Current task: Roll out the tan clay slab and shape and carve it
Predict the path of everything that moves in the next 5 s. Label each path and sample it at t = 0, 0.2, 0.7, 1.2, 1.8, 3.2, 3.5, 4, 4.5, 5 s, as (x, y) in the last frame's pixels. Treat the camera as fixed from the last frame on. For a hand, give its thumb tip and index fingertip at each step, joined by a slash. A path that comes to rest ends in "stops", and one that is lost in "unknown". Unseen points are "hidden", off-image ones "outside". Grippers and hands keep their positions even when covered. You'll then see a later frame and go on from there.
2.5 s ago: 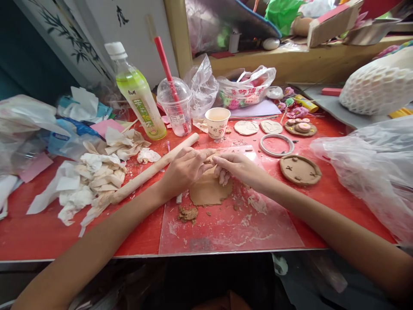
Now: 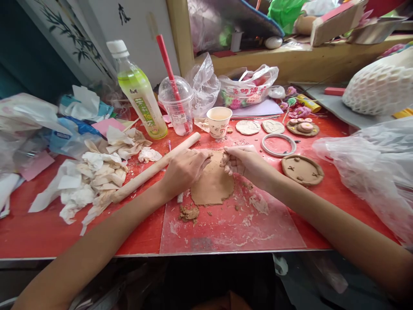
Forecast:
right hand: (224, 149)/(224, 160) (219, 155)/(221, 159) (221, 151)/(223, 161) (223, 146)/(227, 163) (223, 145)/(229, 163) (221, 151)/(229, 157) (222, 150)/(222, 153) (224, 145)/(227, 160) (233, 141)/(219, 147) (226, 152)/(217, 147)

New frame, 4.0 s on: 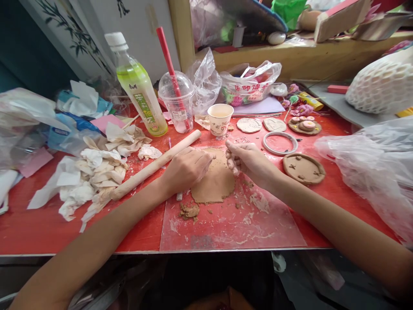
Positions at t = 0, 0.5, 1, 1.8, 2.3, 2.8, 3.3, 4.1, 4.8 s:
left hand: (210, 163)/(210, 162) (210, 162)/(209, 159) (208, 160)/(208, 159) (212, 161)/(205, 162) (214, 162)/(203, 164) (215, 169)/(212, 165) (214, 163)/(210, 162) (209, 164)/(208, 166) (202, 154)/(202, 147)
right hand: (225, 143)/(228, 158) (235, 139)/(220, 144) (226, 150)/(218, 144) (223, 152)/(219, 150) (223, 148)/(225, 154) (216, 162)/(206, 155) (228, 144)/(226, 142) (218, 112)/(216, 113) (208, 159)/(204, 161)

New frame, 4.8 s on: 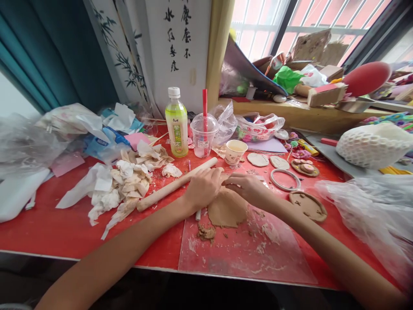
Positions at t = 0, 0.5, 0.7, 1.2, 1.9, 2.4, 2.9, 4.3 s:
left hand: (222, 179)/(221, 174) (222, 182)/(218, 184) (227, 183)/(224, 181) (232, 189)/(229, 186) (228, 183)/(225, 182) (228, 184)/(226, 182) (225, 182)/(229, 178) (229, 185)/(225, 182)
right hand: (228, 185)/(222, 187) (236, 179)/(231, 180) (236, 180)/(230, 181) (235, 186)/(225, 176) (241, 176)/(230, 178) (240, 177)/(228, 180) (236, 181)/(227, 188) (235, 189)/(224, 184)

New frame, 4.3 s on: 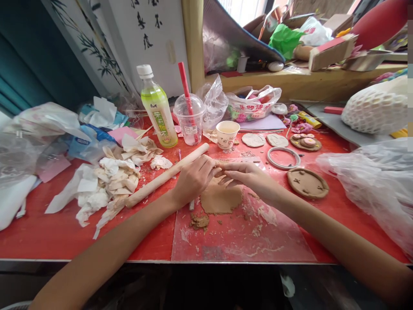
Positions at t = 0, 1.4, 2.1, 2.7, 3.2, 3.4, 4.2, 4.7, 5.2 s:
left hand: (219, 170)/(215, 168) (220, 171)/(215, 169) (219, 169)/(215, 167) (219, 170)/(216, 167) (218, 169)/(215, 165) (220, 171)/(215, 169) (215, 169)/(218, 161) (215, 170)/(222, 161) (213, 167)/(219, 158)
right hand: (225, 173)/(213, 170) (227, 171)/(214, 171) (228, 170)/(218, 171) (225, 175)/(218, 176) (226, 174)/(219, 177) (226, 174)/(220, 178) (226, 178)/(218, 178) (226, 176)/(218, 177) (228, 173)/(216, 166)

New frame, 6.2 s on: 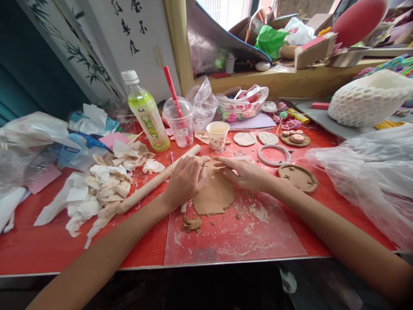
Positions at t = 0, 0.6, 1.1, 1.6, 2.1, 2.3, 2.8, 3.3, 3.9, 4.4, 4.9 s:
left hand: (203, 169)/(208, 161) (204, 169)/(208, 163) (204, 170)/(208, 165) (205, 170)/(209, 165) (206, 171)/(209, 167) (206, 171)/(209, 167) (207, 171)/(209, 168) (203, 169)/(207, 163) (198, 164)/(201, 156) stops
right hand: (227, 173)/(212, 158) (229, 172)/(213, 151) (232, 170)/(220, 143) (228, 168)/(218, 145) (223, 170)/(217, 144) (222, 170)/(216, 145) (222, 170)/(214, 147) (218, 178)/(212, 149) (214, 177)/(210, 149) (217, 174)/(210, 150) (227, 178)/(212, 175)

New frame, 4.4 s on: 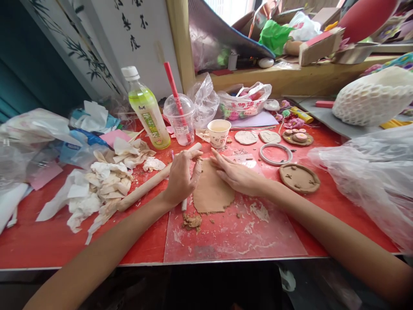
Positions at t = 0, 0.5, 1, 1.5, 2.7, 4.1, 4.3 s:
right hand: (217, 173)/(211, 148) (228, 176)/(213, 173) (219, 173)/(208, 163) (220, 169)/(211, 158) (215, 179)/(205, 167) (217, 170)/(206, 161) (223, 179)/(210, 172)

